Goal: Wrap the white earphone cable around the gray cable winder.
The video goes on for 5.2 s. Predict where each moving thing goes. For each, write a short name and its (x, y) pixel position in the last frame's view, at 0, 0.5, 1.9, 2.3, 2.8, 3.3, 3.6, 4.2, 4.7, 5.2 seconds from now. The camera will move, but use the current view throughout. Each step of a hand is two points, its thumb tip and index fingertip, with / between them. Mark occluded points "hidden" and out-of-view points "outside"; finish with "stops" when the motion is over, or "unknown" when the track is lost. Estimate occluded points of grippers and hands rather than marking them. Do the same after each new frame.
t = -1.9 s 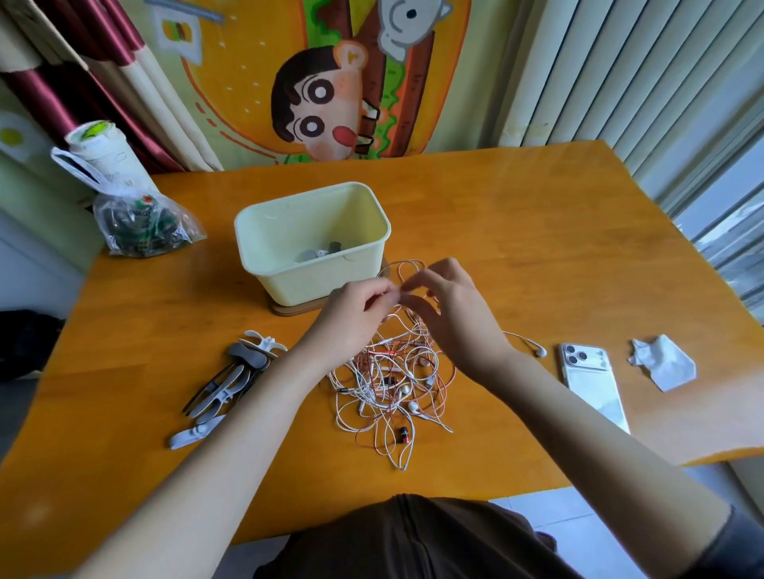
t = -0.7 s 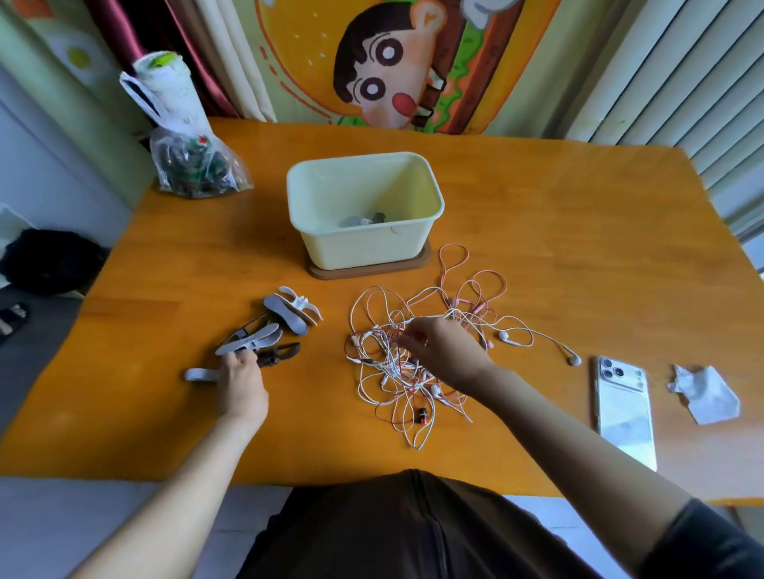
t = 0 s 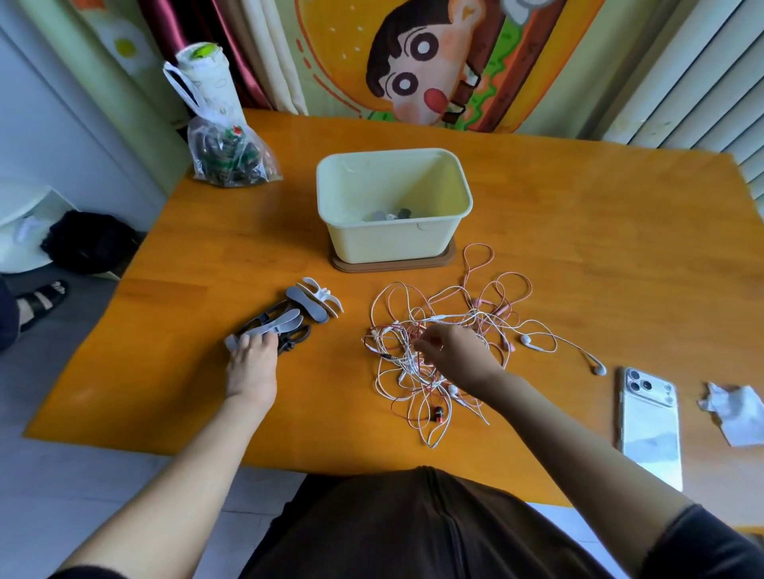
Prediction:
gray cable winder: (248, 338) (295, 330) (462, 300) (457, 303) (474, 286) (455, 278) (436, 262) (492, 273) (402, 265) (499, 254)
white earphone cable: (420, 352) (419, 354) (456, 359) (461, 361) (456, 349) (458, 335) (457, 318) (464, 335) (478, 322) (467, 335)
left hand: (256, 358)/(268, 335) (291, 380)/(295, 378) (453, 343)/(447, 317) (455, 328)/(448, 336) (471, 310)/(463, 322) (452, 293)/(451, 296) (435, 276)/(437, 276) (483, 291)/(475, 301) (405, 276)/(408, 283) (493, 285)/(488, 275)
right hand: (414, 337)/(417, 344) (410, 340)/(412, 347) (549, 353)/(560, 337) (530, 340)/(531, 338) (479, 313)/(467, 295) (501, 321)/(501, 334) (584, 269)/(576, 286) (489, 290)/(504, 302) (611, 318)/(602, 327) (524, 249)/(531, 251)

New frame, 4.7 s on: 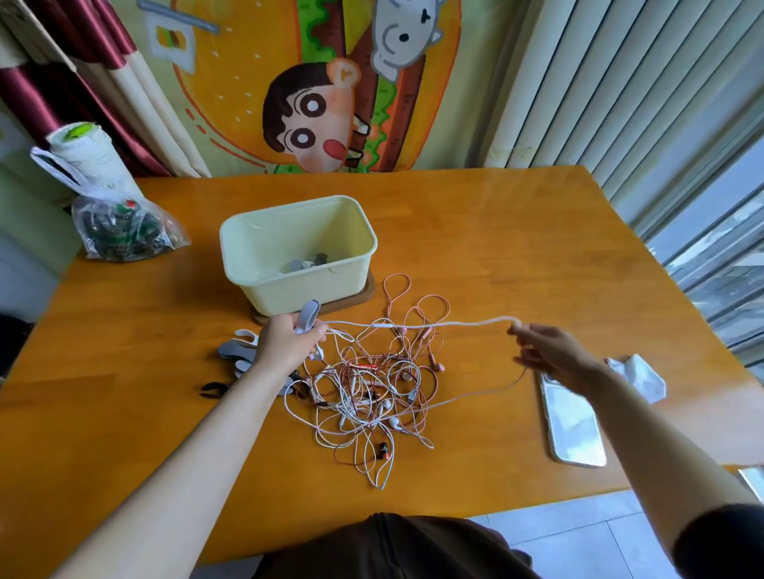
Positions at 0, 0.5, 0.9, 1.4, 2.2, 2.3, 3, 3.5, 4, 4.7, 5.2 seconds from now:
gray cable winder: (306, 319) (372, 302) (386, 322) (375, 337) (364, 306) (374, 303) (313, 329) (349, 335) (358, 347) (368, 389) (380, 360)
white earphone cable: (400, 352) (385, 370) (386, 378) (380, 386) (384, 362) (386, 362) (376, 352) (377, 382) (387, 382) (393, 375) (393, 395)
left hand: (322, 323)/(326, 330) (400, 317)/(392, 310) (398, 341)/(398, 346) (391, 343)/(386, 356) (389, 302)/(387, 313) (399, 299)/(396, 317) (331, 327)/(340, 336) (370, 339)/(365, 310) (381, 340)/(379, 332) (380, 377)/(380, 381) (380, 356)/(393, 349)
right hand: (512, 324)/(506, 333) (419, 280)/(427, 280) (403, 321)/(409, 321) (392, 337)/(385, 342) (397, 276)/(406, 281) (383, 288)/(389, 295) (474, 257)/(482, 263) (468, 337)/(473, 311) (395, 347)/(391, 359) (373, 315)/(376, 326) (394, 348)/(395, 358)

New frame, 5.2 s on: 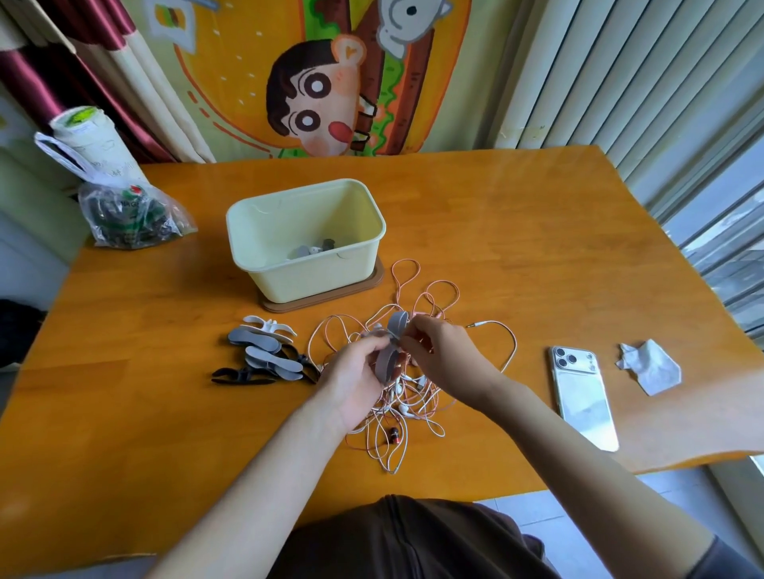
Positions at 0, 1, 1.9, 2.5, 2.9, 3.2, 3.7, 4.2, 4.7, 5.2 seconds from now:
gray cable winder: (390, 345) (395, 327) (386, 327) (388, 336) (390, 340) (388, 332) (382, 326) (383, 333) (390, 348) (401, 341)
left hand: (390, 342)/(403, 334) (397, 341)/(406, 322) (379, 313)/(395, 318) (375, 324)/(394, 324) (390, 343)/(382, 328) (385, 340)/(394, 327) (380, 333)/(389, 322) (388, 341)/(390, 339) (396, 350)/(403, 346) (400, 343)/(409, 335)
right hand: (404, 334)/(405, 343) (409, 321)/(406, 326) (393, 323)/(398, 320) (395, 327)/(390, 326) (393, 336)/(389, 335) (392, 330)/(386, 330) (396, 327)/(395, 327) (399, 327)/(403, 324) (403, 315)/(406, 314) (410, 312)/(419, 315)

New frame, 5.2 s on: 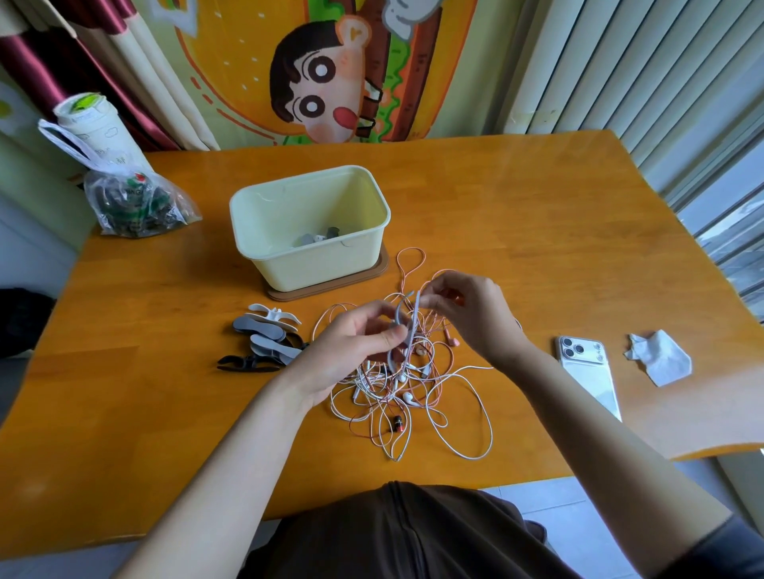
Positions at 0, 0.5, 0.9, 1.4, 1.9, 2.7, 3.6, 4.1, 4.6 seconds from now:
gray cable winder: (405, 330) (372, 294) (356, 320) (393, 330) (403, 296) (370, 300) (409, 353) (377, 314) (364, 319)
white earphone cable: (415, 370) (402, 359) (397, 366) (413, 367) (417, 349) (400, 357) (418, 371) (396, 359) (388, 358)
left hand: (404, 331)/(412, 324) (372, 293)/(375, 281) (362, 316)/(352, 321) (393, 333)/(391, 336) (407, 312)/(403, 299) (367, 298)/(366, 300) (405, 360)/(410, 350) (374, 317)/(378, 304) (367, 321)/(363, 314)
right hand: (414, 300)/(423, 303) (395, 331)/(396, 346) (386, 336)/(382, 337) (418, 277)/(415, 279) (423, 294)/(424, 303) (404, 328)/(398, 345) (418, 315)/(428, 322) (400, 340)/(395, 363) (386, 346)/(381, 352)

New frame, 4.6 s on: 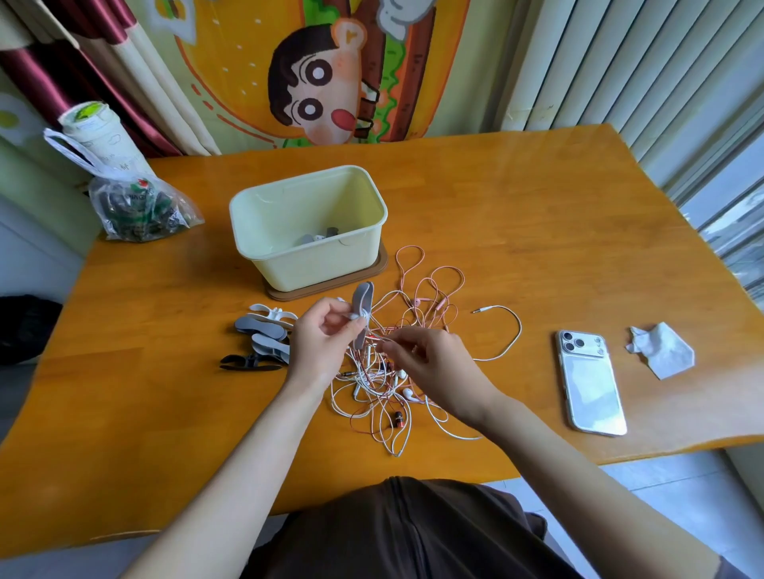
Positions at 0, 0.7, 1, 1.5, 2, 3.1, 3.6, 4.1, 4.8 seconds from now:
gray cable winder: (361, 315) (395, 342) (380, 305) (359, 295) (364, 304) (397, 335) (360, 289) (350, 302) (385, 331)
white earphone cable: (384, 352) (408, 361) (398, 339) (381, 334) (379, 339) (407, 349) (374, 317) (362, 326) (395, 335)
left hand: (364, 316)/(359, 309) (391, 353)/(396, 337) (377, 311)/(381, 292) (357, 295)/(360, 287) (361, 301)/(358, 297) (387, 336)/(399, 309) (354, 291)/(368, 283) (343, 307)/(340, 291) (378, 332)/(382, 305)
right hand: (382, 341)/(377, 346) (408, 308)/(410, 308) (397, 306)/(396, 332) (393, 323)/(388, 350) (382, 336)/(380, 357) (407, 299)/(424, 319) (377, 319)/(381, 350) (362, 329)/(354, 349) (400, 286)/(402, 292)

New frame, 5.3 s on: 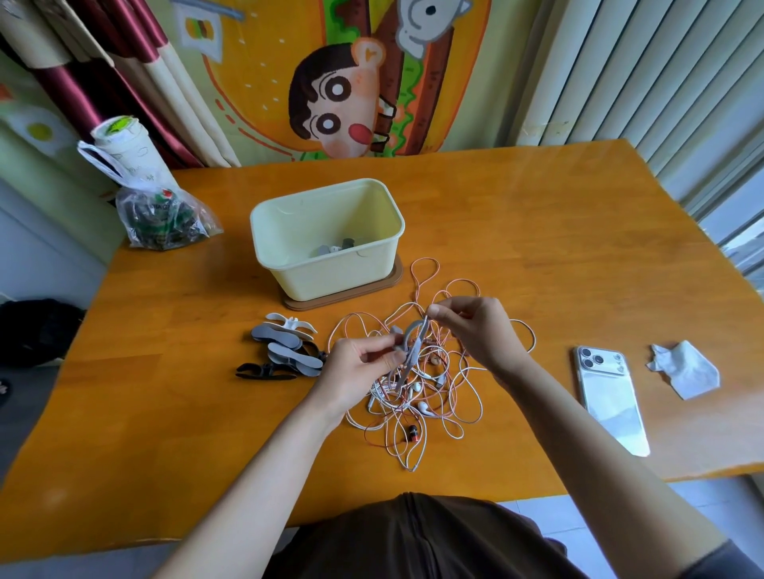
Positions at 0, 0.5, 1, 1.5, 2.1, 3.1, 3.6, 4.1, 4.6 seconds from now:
gray cable winder: (412, 346) (398, 324) (388, 315) (410, 346) (394, 309) (381, 319) (410, 333) (386, 300) (357, 296)
white earphone cable: (418, 346) (405, 336) (395, 329) (419, 340) (401, 315) (389, 322) (413, 328) (391, 301) (365, 301)
left hand: (403, 355)/(411, 329) (391, 328)/(402, 310) (382, 320)/(381, 304) (400, 353)/(404, 322) (388, 314)/(399, 294) (379, 320)/(379, 300) (399, 341)/(405, 315) (380, 305)/(392, 278) (350, 298)/(346, 285)
right hand: (425, 307)/(427, 318) (410, 353)/(405, 377) (397, 347)/(388, 364) (436, 299)/(430, 314) (418, 315)/(413, 335) (396, 321)/(389, 340) (416, 296)/(423, 298) (409, 296)/(404, 318) (388, 326)/(378, 343)

